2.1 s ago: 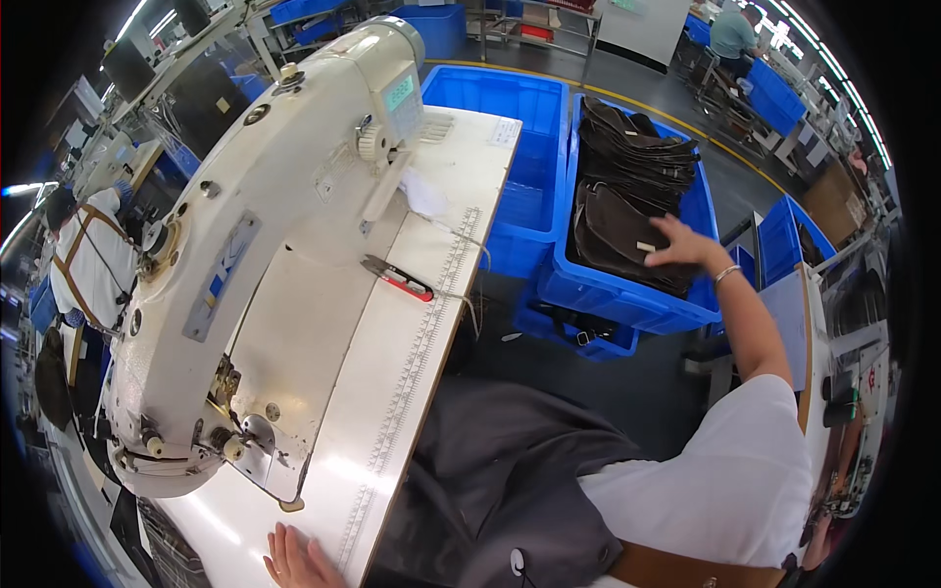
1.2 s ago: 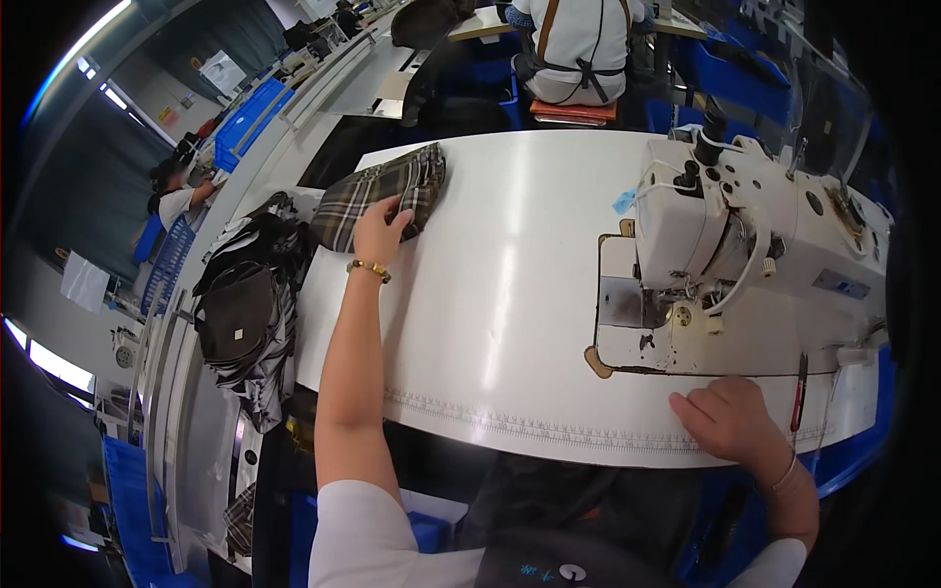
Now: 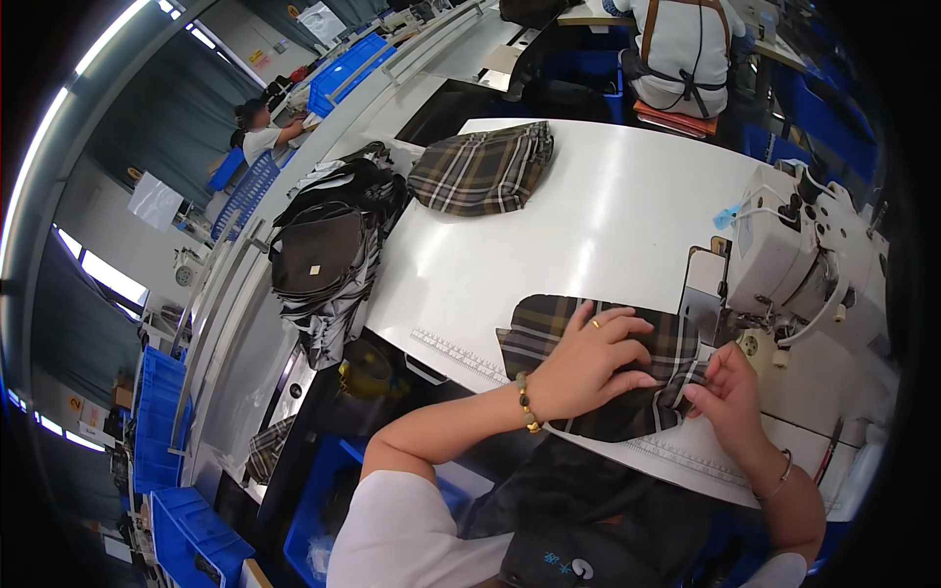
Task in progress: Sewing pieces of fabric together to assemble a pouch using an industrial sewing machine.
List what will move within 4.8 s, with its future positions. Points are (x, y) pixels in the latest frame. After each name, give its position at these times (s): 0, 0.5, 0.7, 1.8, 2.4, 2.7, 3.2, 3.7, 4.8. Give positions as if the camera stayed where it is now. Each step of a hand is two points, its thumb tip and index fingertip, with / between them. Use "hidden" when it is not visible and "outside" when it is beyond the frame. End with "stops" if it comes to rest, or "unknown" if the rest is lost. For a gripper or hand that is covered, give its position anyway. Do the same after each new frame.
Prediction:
plaid fabric piece: (603, 367) (600, 369) (600, 372) (598, 373) (607, 378) (627, 421) (610, 435) (608, 440) (628, 492)
dark brown pouch panel with gold tag: (316, 253) (315, 250) (316, 256) (329, 244) (580, 273) (648, 293) (656, 342) (638, 339) (628, 403)
thin pale gray sheet: hidden hidden hidden (331, 237) (570, 349) (626, 396) (556, 267) hidden hidden
left hand: (644, 387)/(640, 364) (368, 248)/(358, 265) (377, 266)/(365, 280) (318, 244)/(320, 253) (601, 342)/(569, 334) (660, 396)/(628, 382) (497, 233)/(491, 251) (309, 170)/(284, 186) (483, 404)/(494, 353)
right hand: (687, 387)/(711, 373) (688, 386)/(684, 380) (690, 387)/(684, 382) (687, 387)/(683, 382) (677, 389)/(674, 381) (682, 377)/(680, 397) (678, 383)/(688, 405) (682, 388)/(682, 397) (691, 391)/(698, 391)

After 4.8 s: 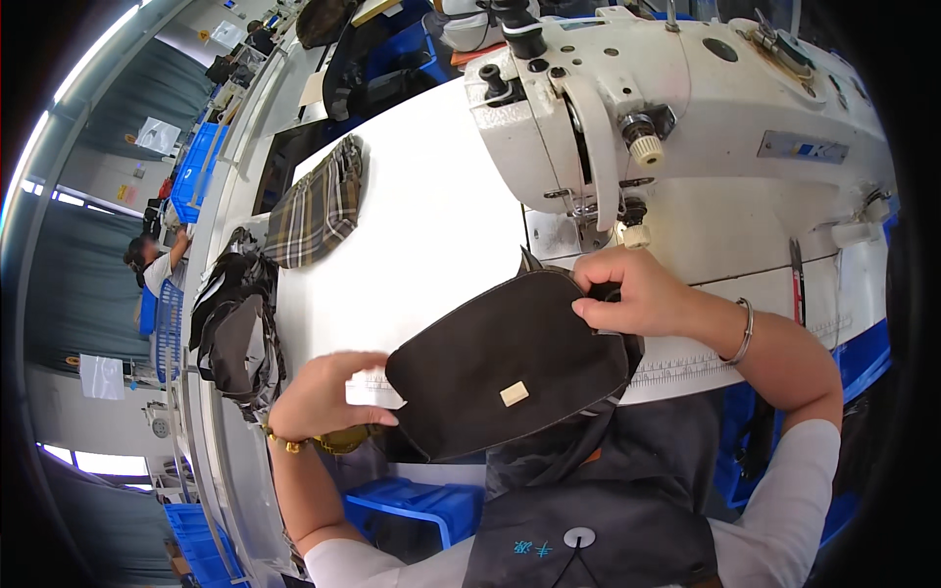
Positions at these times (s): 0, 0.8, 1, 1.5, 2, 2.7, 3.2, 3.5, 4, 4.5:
plaid fabric piece: (566, 438) (498, 345) (443, 349) (515, 327) (563, 299) hidden hidden hidden hidden hidden
dark brown pouch panel with gold tag: (507, 360) (563, 392) (517, 389) (529, 404) (539, 387) (548, 388) (549, 390) (551, 394) (548, 393) (534, 385)
left hand: (394, 418)/(382, 370) (519, 411)/(513, 415) (480, 391)/(482, 407) (491, 422)/(479, 409) (533, 336)/(519, 326) (546, 327)/(535, 317) (551, 328)/(535, 320) (566, 333)/(561, 319) (560, 331)/(557, 322) (534, 302)/(530, 293)
right hand: (579, 312)/(591, 306) (590, 344)/(588, 346) (592, 397)/(551, 335) (580, 350)/(577, 335) (586, 337)/(587, 322) (585, 315)/(605, 305) (585, 312)/(603, 306) (580, 322)/(593, 315) (580, 316)/(591, 310) (576, 317)/(591, 319)

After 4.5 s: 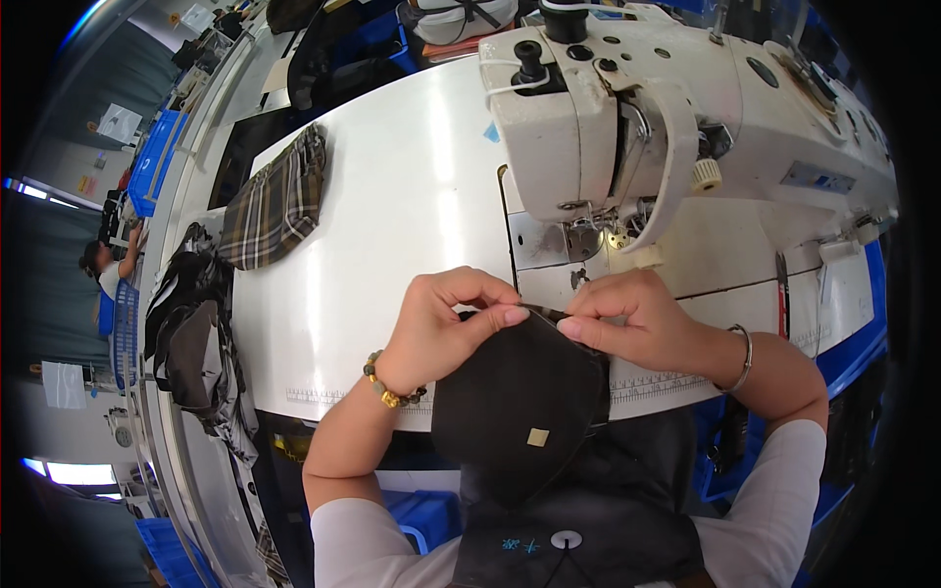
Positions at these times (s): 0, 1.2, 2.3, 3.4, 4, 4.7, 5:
plaid fabric piece: hidden hidden (513, 432) (489, 353) (512, 332) (502, 344) (501, 346)
dark brown pouch panel with gold tag: (520, 404) (518, 396) (447, 381) (458, 278) (431, 268) (420, 258) (421, 261)
left hand: (519, 315)/(514, 304) (499, 299)/(492, 299) (510, 294)/(500, 292) (546, 220)/(559, 195) (503, 278)/(551, 242) (516, 263)/(542, 248) (534, 259)/(538, 246)
right hand: (567, 333)/(581, 334) (568, 324)/(589, 317) (553, 382)/(525, 370) (589, 292)/(566, 260) (585, 299)/(581, 280) (578, 334)/(559, 301) (578, 338)/(560, 301)

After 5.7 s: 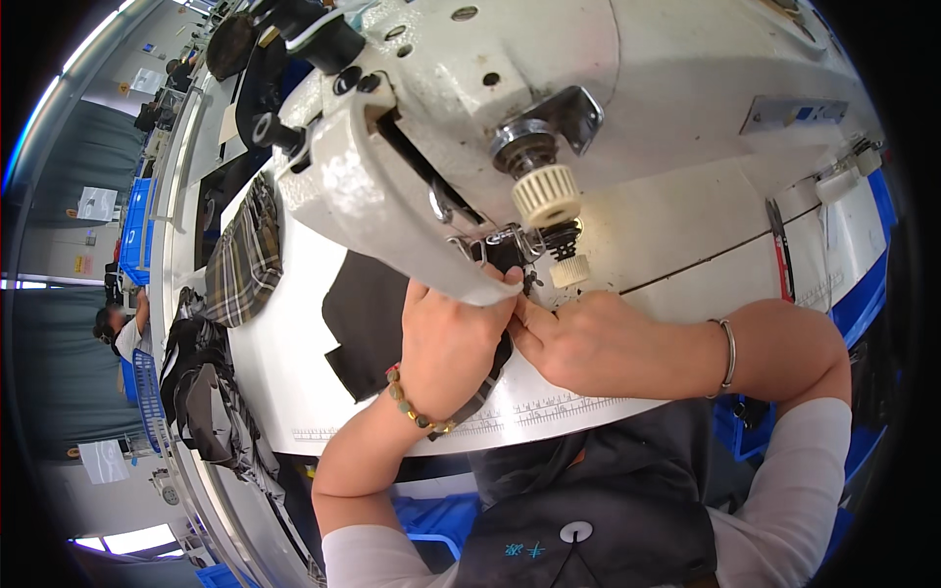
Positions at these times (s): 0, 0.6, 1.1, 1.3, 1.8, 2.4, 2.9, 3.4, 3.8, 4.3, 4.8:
plaid fabric piece: (482, 388) (485, 379) (483, 367) (480, 388) (483, 416) (499, 410) (506, 434) hidden hidden hidden hidden
dark brown pouch panel with gold tag: (382, 316) (386, 318) (367, 318) (371, 329) (439, 298) (460, 283) (446, 326) (451, 318) (448, 316) (449, 323) (407, 278)
left hand: (492, 308)/(514, 286) (504, 277)/(508, 254) (458, 294)/(488, 254) (474, 315)/(493, 275) (498, 320)/(512, 281) (500, 311)/(513, 288) (509, 377)/(524, 312) (513, 369)/(530, 307) (506, 369)/(526, 304) (510, 374)/(531, 315) (503, 296)/(496, 290)
right hand: (548, 344)/(530, 317) (549, 325)/(543, 309) (548, 324)/(529, 297) (544, 368)/(519, 327) (549, 361)/(538, 328) (551, 345)/(548, 320) (558, 399)/(554, 375) (559, 391)/(557, 364) (554, 383)/(550, 354) (562, 395)/(558, 366) (551, 339)/(552, 320)

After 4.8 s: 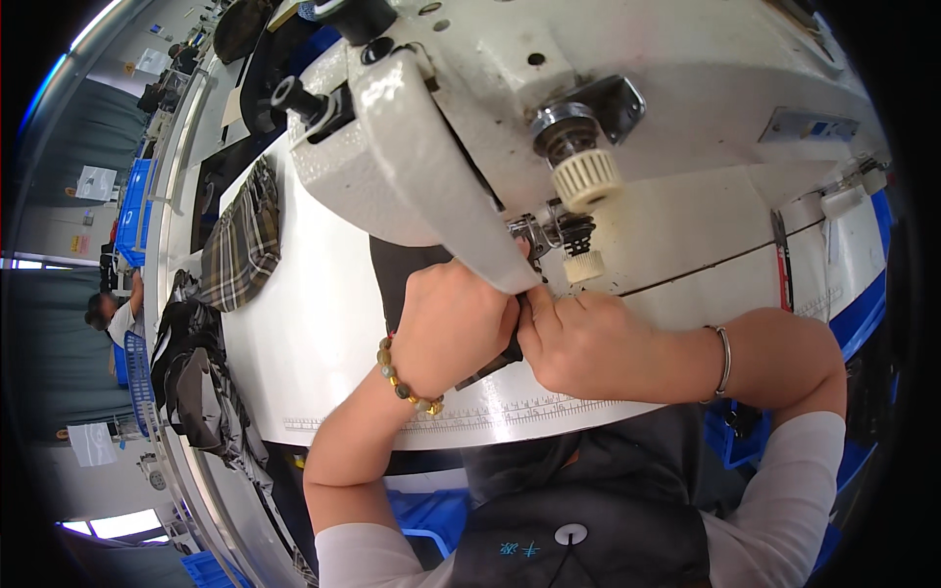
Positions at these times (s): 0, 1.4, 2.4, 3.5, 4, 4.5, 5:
dark brown pouch panel with gold tag: (409, 268) (473, 268) (388, 253) (391, 255) (374, 259) (381, 258) (388, 299)
left hand: (505, 291)/(499, 284) (494, 360)/(535, 332) (483, 271)/(493, 252) (492, 302)/(508, 288) (469, 278)/(494, 250) (499, 295)/(512, 261) (506, 320)/(523, 282)
right hand: (552, 337)/(554, 317) (560, 403)/(562, 375) (549, 337)/(530, 311) (549, 337)/(535, 309) (544, 321)/(537, 306) (544, 329)/(539, 315) (551, 366)/(548, 351)

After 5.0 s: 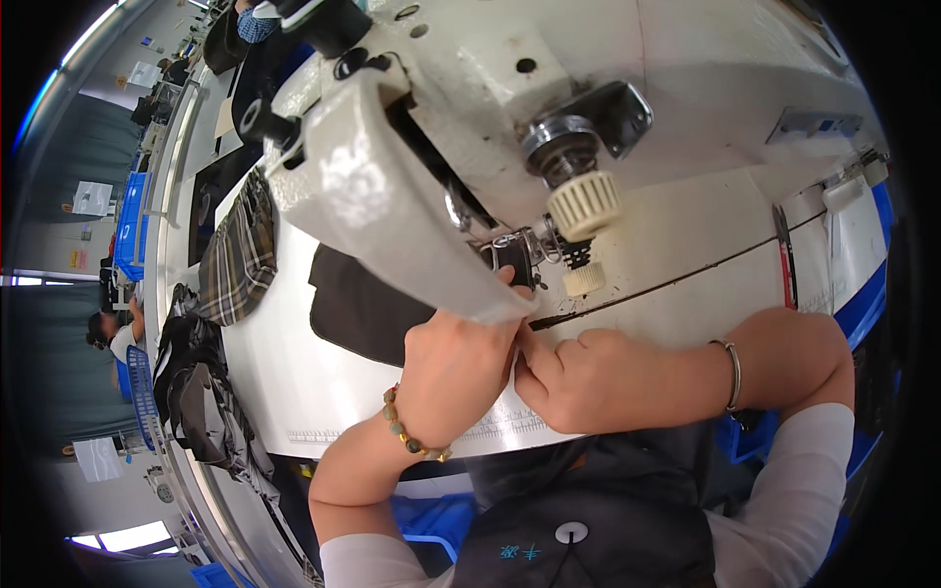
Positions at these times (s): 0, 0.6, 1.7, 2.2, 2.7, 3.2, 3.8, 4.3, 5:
dark brown pouch panel with gold tag: (385, 312) (378, 318) (395, 304) (391, 293) (509, 405) (504, 405) (496, 402) (466, 412) (384, 325)
left hand: (506, 328)/(522, 289) (500, 334)/(523, 308) (502, 338)/(518, 301) (472, 280)/(468, 262) (501, 325)/(458, 271) (498, 332)/(475, 301) (505, 332)/(508, 318) (500, 343)/(502, 337) (477, 292)/(489, 246)
right hand: (553, 373)/(550, 358) (553, 370)/(558, 354) (552, 358)/(557, 342) (546, 327)/(555, 317) (534, 344)/(559, 312) (535, 333)/(546, 316) (532, 333)/(554, 324) (536, 356)/(521, 351) (536, 296)/(517, 275)

